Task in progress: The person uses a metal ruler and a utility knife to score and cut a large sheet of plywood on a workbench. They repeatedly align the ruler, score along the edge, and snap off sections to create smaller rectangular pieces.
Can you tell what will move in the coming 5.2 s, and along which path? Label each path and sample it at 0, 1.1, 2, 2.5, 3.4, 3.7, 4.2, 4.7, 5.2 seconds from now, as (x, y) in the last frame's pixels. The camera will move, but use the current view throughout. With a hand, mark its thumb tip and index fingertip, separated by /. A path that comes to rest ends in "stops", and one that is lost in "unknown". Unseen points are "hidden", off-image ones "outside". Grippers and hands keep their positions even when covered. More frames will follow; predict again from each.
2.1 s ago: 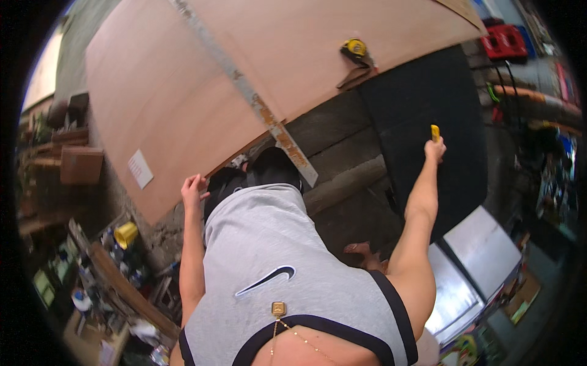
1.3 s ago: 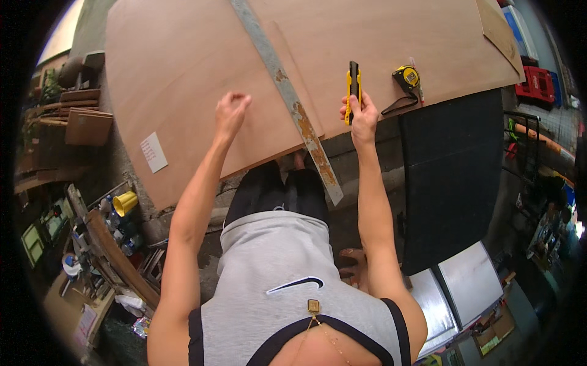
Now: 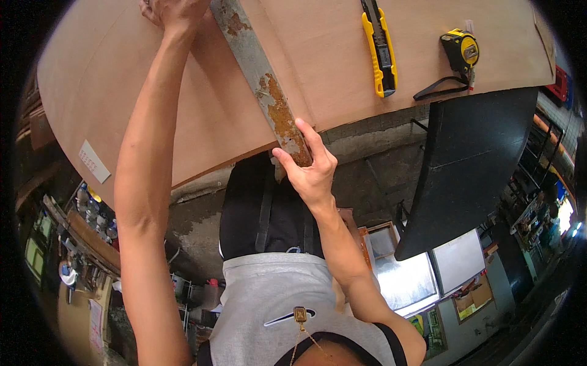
left hand: outside outside outside outside outside outside outside outside (229, 47)/outside

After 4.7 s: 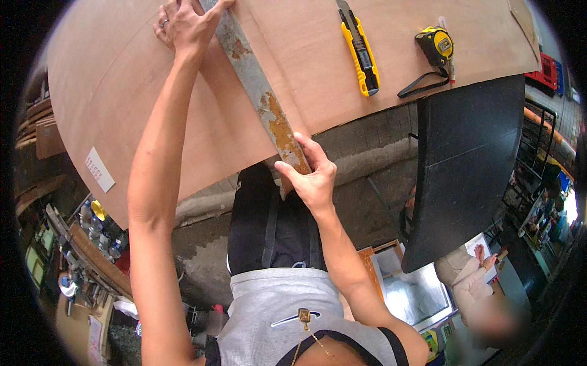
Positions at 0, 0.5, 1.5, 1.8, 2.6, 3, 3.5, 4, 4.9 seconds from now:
yellow and black utility knife: (360, 50) (360, 50) (300, 2) outside outside (241, 20) (263, 68) (285, 112) (327, 181)
left hand: (227, 1)/outside (229, 64)/(211, 8) (231, 64)/(221, 31) (232, 69)/(221, 19) (233, 69)/(221, 12) (232, 66)/(216, 12) (235, 69)/(217, 16) (234, 68)/(217, 15) (234, 68)/(219, 21)
right hand: (280, 163)/(294, 136) (279, 164)/(294, 135) (294, 15)/(308, 1) (241, 2)/outside outside (253, 31)/(249, 11) (278, 87)/(273, 53) (299, 135)/(295, 98) (335, 200)/(334, 168)

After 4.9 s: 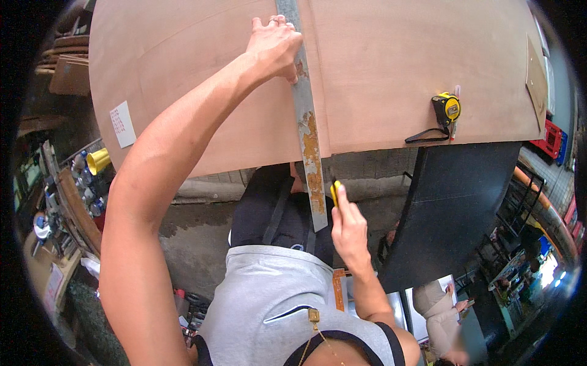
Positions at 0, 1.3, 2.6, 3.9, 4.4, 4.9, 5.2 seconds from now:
yellow and black utility knife: (335, 193) (304, 26) (326, 174) (405, 155) (333, 50) (306, 16) (304, 12)
long rusty metal ruler: (301, 70) (298, 70) (300, 71) (362, 57) stops
left hand: (285, 81)/(284, 36) (283, 77)/(287, 26) (290, 81)/(282, 34) (266, 16)/outside (273, 21)/(262, 1) stops
right hand: (336, 210)/(342, 184) (305, 40)/(311, 19) (326, 198)/(330, 171) (407, 156)/(413, 147) (328, 47)/(339, 33) (299, 15)/(309, 8) (299, 16)/(310, 10)

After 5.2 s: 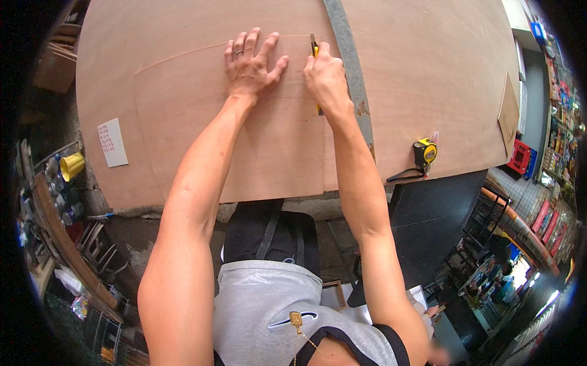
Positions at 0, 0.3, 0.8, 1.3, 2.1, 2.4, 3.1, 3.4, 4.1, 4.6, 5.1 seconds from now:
yellow and black utility knife: (316, 55) (316, 56) (317, 66) (316, 91) (317, 162) (317, 188) (331, 188) (327, 101) (317, 65) (319, 68) (319, 91)
right hand: (310, 58)/(321, 52) (313, 60)/(320, 52) (313, 69)/(322, 64) (314, 102)/(320, 94) (315, 168)/(321, 165) (314, 194)/(320, 192) (327, 196)/(335, 173) (323, 108)/(328, 91) (311, 48)/(321, 46) (310, 55)/(320, 46) (315, 71)/(320, 66)

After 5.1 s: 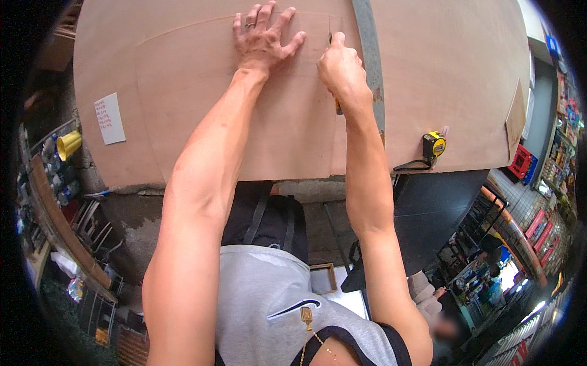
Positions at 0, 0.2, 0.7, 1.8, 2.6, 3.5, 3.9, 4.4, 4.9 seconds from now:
yellow and black utility knife: (334, 71) (332, 91) (320, 186) (335, 56) (345, 63) (327, 129) (321, 191) (346, 60) (339, 40)
left hand: (302, 36)/(294, 8) (299, 35)/(288, 9) (298, 34)/(287, 8) (301, 38)/(293, 10) (300, 38)/(288, 11) (298, 34)/(286, 8) (298, 35)/(289, 10) (309, 50)/(296, 18) (310, 48)/(296, 16)
right hand: (331, 51)/(336, 47) (328, 74)/(336, 71) (318, 189)/(323, 188) (329, 34)/(335, 34) (336, 33)/(340, 37) (324, 133)/(332, 134) (317, 194)/(324, 194) (339, 56)/(346, 59) (332, 36)/(341, 38)

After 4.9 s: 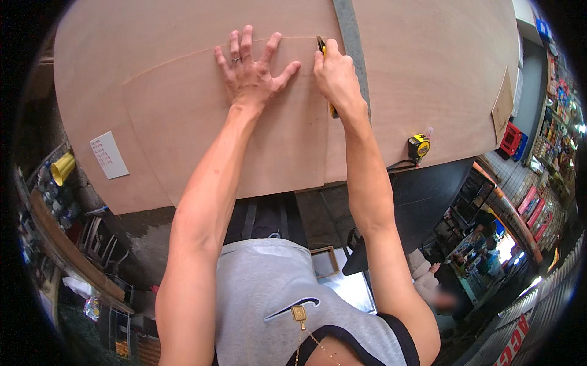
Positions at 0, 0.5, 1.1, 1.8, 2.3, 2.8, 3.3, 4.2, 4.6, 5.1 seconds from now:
yellow and black utility knife: (325, 57) (328, 74) (331, 93) (315, 181) (336, 149) (326, 71) (331, 83) (316, 172) (330, 208) (325, 74)
left hand: (296, 67)/(279, 35) (297, 67)/(279, 34) (296, 64)/(277, 32) (288, 55)/(266, 26) (293, 55)/(271, 24) (295, 63)/(277, 32) (295, 65)/(277, 33) (286, 55)/(265, 26) (289, 52)/(263, 24) (295, 63)/(277, 32)
right hand: (317, 55)/(326, 53) (318, 53)/(325, 53) (319, 57)/(327, 60) (314, 188)/(320, 186) (330, 149)/(337, 148) (316, 53)/(324, 53) (320, 49)/(326, 54) (314, 178)/(321, 178) (327, 203)/(331, 204) (316, 54)/(323, 54)

